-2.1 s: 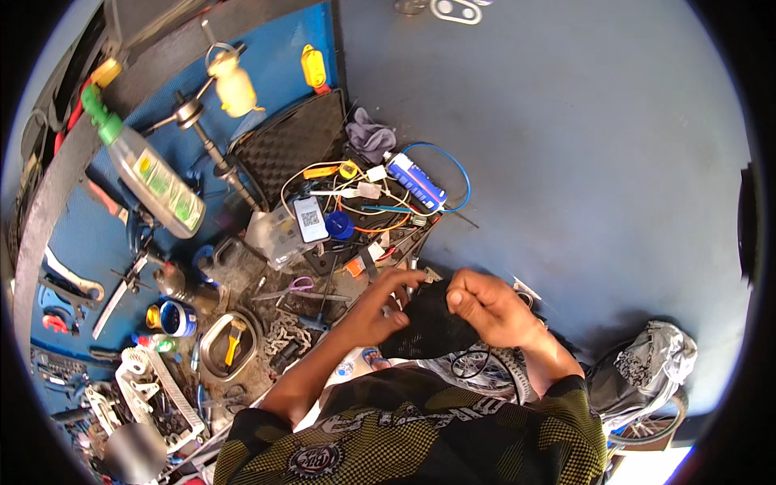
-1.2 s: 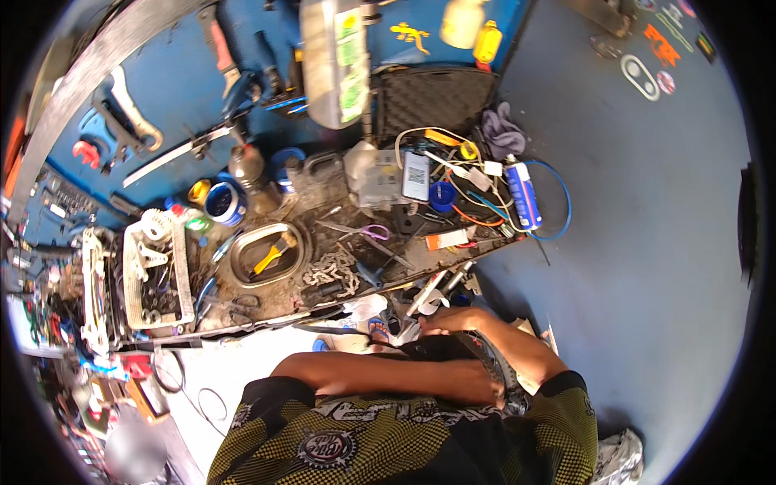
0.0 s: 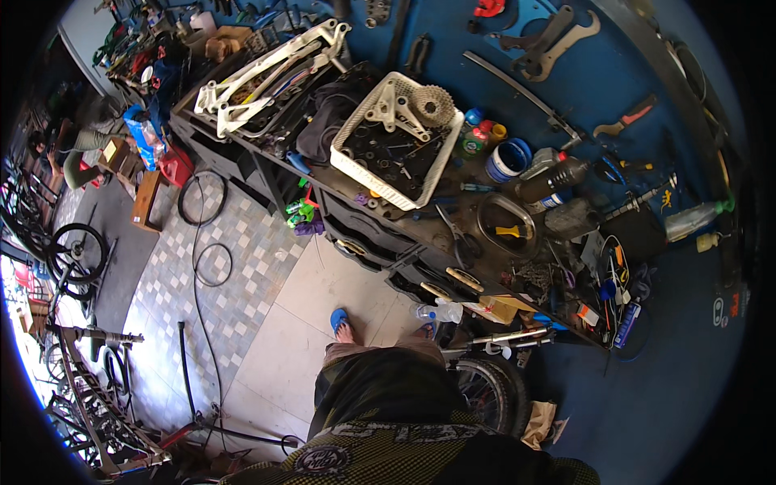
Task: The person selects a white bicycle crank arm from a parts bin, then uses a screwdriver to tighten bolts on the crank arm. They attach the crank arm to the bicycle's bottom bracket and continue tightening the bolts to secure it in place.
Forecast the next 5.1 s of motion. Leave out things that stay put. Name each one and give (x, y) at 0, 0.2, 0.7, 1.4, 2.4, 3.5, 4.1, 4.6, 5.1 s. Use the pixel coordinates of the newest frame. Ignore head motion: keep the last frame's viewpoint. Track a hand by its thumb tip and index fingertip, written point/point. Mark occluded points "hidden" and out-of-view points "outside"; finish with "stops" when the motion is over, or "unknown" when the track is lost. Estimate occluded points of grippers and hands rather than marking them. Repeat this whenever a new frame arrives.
left hand: (307, 394)/(316, 399) (307, 397)/(318, 402) (305, 351)/(312, 368) (347, 329)/(352, 350) (342, 342)/(347, 332) (351, 222)/(335, 217) (384, 228)/(381, 233) (340, 136)/(336, 149) (352, 159)/(346, 169)
right hand: (462, 398)/(455, 407) (461, 397)/(454, 407) (493, 335)/(484, 358) (405, 322)/(400, 329) (354, 332)/(358, 327) (479, 263)/(484, 256) (447, 237)/(444, 230) (450, 175)/(449, 168) (404, 126)/(411, 108)

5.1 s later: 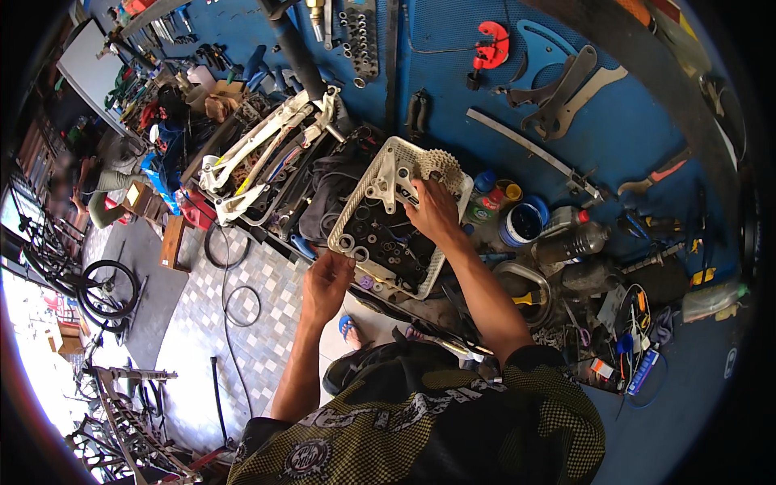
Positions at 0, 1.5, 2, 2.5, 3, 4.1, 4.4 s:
white linkage plate: (383, 184) (383, 184) (382, 186) (391, 184) (382, 231) (394, 231) (389, 244)
left hand: (350, 261)/(346, 269) (376, 284)/(370, 289) (388, 270)/(382, 276) (384, 269)/(382, 268) (394, 235)/(391, 223) (352, 258)/(356, 224) (409, 257)/(357, 227)
right hand: (409, 202)/(416, 182) (416, 223)/(421, 219) (393, 213)/(403, 216) (395, 204)/(393, 212) (422, 251)/(418, 232) (429, 222)/(429, 230) (396, 236)/(410, 236)

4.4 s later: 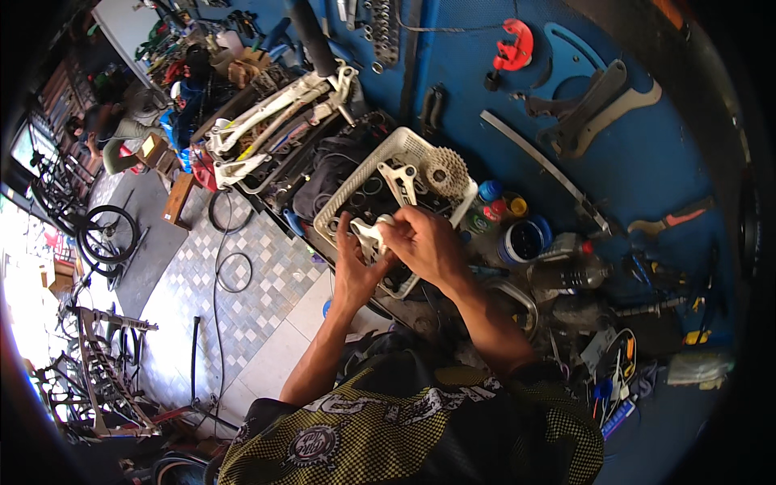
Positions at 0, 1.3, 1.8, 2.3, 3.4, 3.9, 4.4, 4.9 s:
white linkage plate: (371, 235) (436, 255) (428, 258) (382, 247) (300, 265) (305, 247) (308, 254) (311, 257)
white linkage plate: (400, 182) (400, 182) (400, 182) (400, 182) (404, 177) (402, 200) (356, 218) (343, 243)
left hand: (394, 252)/(347, 213) (443, 272)/(448, 233) (437, 276)/(439, 235) (390, 259)/(397, 221) (294, 266)/(308, 234) (301, 258)/(316, 215) (312, 274)/(312, 213) (320, 286)/(317, 218)
right hand: (381, 228)/(397, 230) (571, 360)/(575, 354) (542, 363)/(545, 365) (580, 349)/(578, 339) (401, 201)/(414, 193) (429, 228)/(380, 209) (378, 265)/(362, 217) (369, 289)/(354, 231)

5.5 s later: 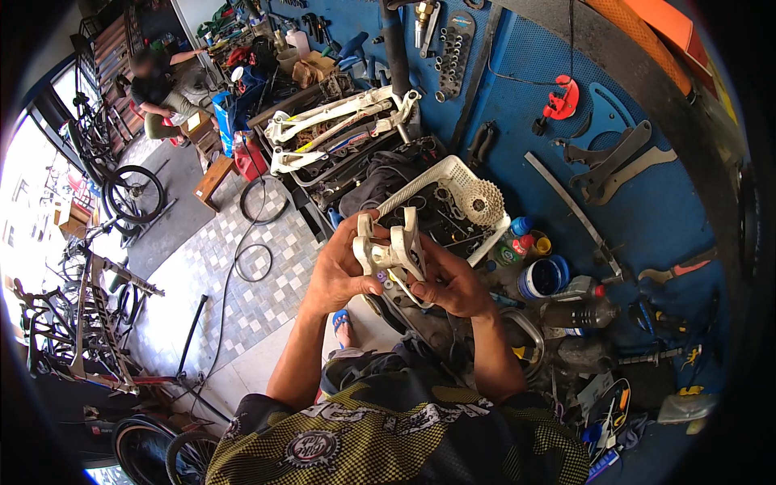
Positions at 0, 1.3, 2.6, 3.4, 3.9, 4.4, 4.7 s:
white linkage plate: (370, 250) (354, 247) (406, 243) (420, 241) (418, 242) (409, 242) (403, 236)
white linkage plate: (407, 245) (418, 220) hidden hidden hidden (493, 249) (493, 249)
small metal bolt: hidden hidden hidden hidden hidden (482, 264) (507, 275)
left hand: (381, 292)/(370, 210) (306, 252)/(382, 224) (410, 273)/(384, 229) (421, 271)/(392, 225) (421, 273)/(392, 226) (413, 269)/(391, 235) (425, 264)/(425, 254)
right hand: (412, 288)/(408, 233) (416, 260)/(441, 214) (423, 250)/(425, 243) (427, 256)/(428, 246) (421, 256)/(425, 250) (483, 270)/(485, 262) (507, 286)/(513, 275)

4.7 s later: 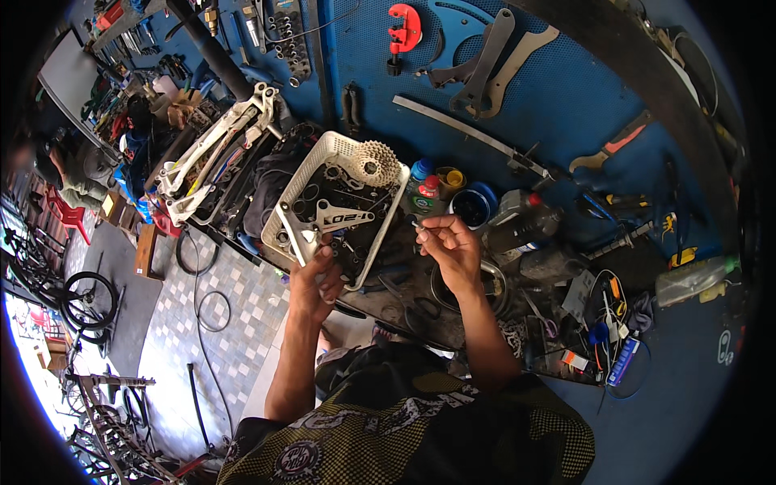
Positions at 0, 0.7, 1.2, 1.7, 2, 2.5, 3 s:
white linkage plate: (298, 233) (357, 238) (338, 229) (336, 228) (340, 224) (336, 227) (318, 230)
small metal bolt: (417, 226) (397, 254) (379, 246) (374, 242) (379, 237) hidden hidden
left hand: (330, 250)/(329, 240) (387, 258)/(377, 245) (371, 247)/(356, 233) (363, 244)/(346, 230) (369, 239)/(348, 228) (362, 237)/(338, 226) (346, 239)/(324, 230)
right hand: (421, 237)/(424, 223) (404, 268)/(409, 239) (451, 241)/(478, 221) (451, 224)/(462, 202) (405, 261)/(393, 230) (390, 263)/(375, 237) (472, 226)/(475, 207)

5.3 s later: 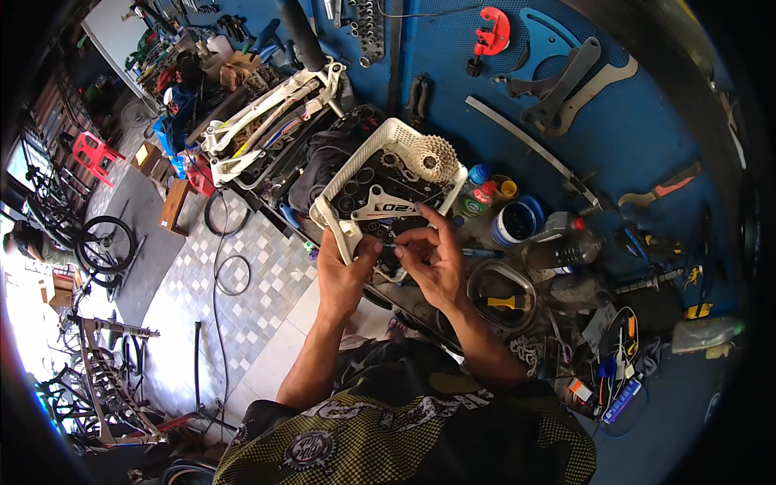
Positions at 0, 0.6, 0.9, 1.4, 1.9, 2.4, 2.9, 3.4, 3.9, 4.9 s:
white linkage plate: (339, 229) (374, 209) (379, 209) (377, 207) (328, 219) (273, 228) (327, 220) (334, 214) (429, 245) (314, 205)
left hand: (376, 243)/(366, 241) (386, 237)/(359, 216) (392, 238)/(366, 221) (392, 236)/(364, 215) (350, 245)/(329, 234) (297, 249)/(283, 249) (342, 255)/(337, 238) (350, 249)/(342, 229) (427, 283)/(425, 258) (327, 243)/(322, 223)
right hand: (397, 254)/(418, 207) (392, 237)/(406, 195) (386, 230)/(396, 187) (390, 220)/(402, 168) (471, 215)/(515, 180) (489, 263)/(501, 266) (509, 283)/(515, 273) (466, 277)/(474, 277) (605, 292)/(613, 281) (525, 297)/(531, 302)

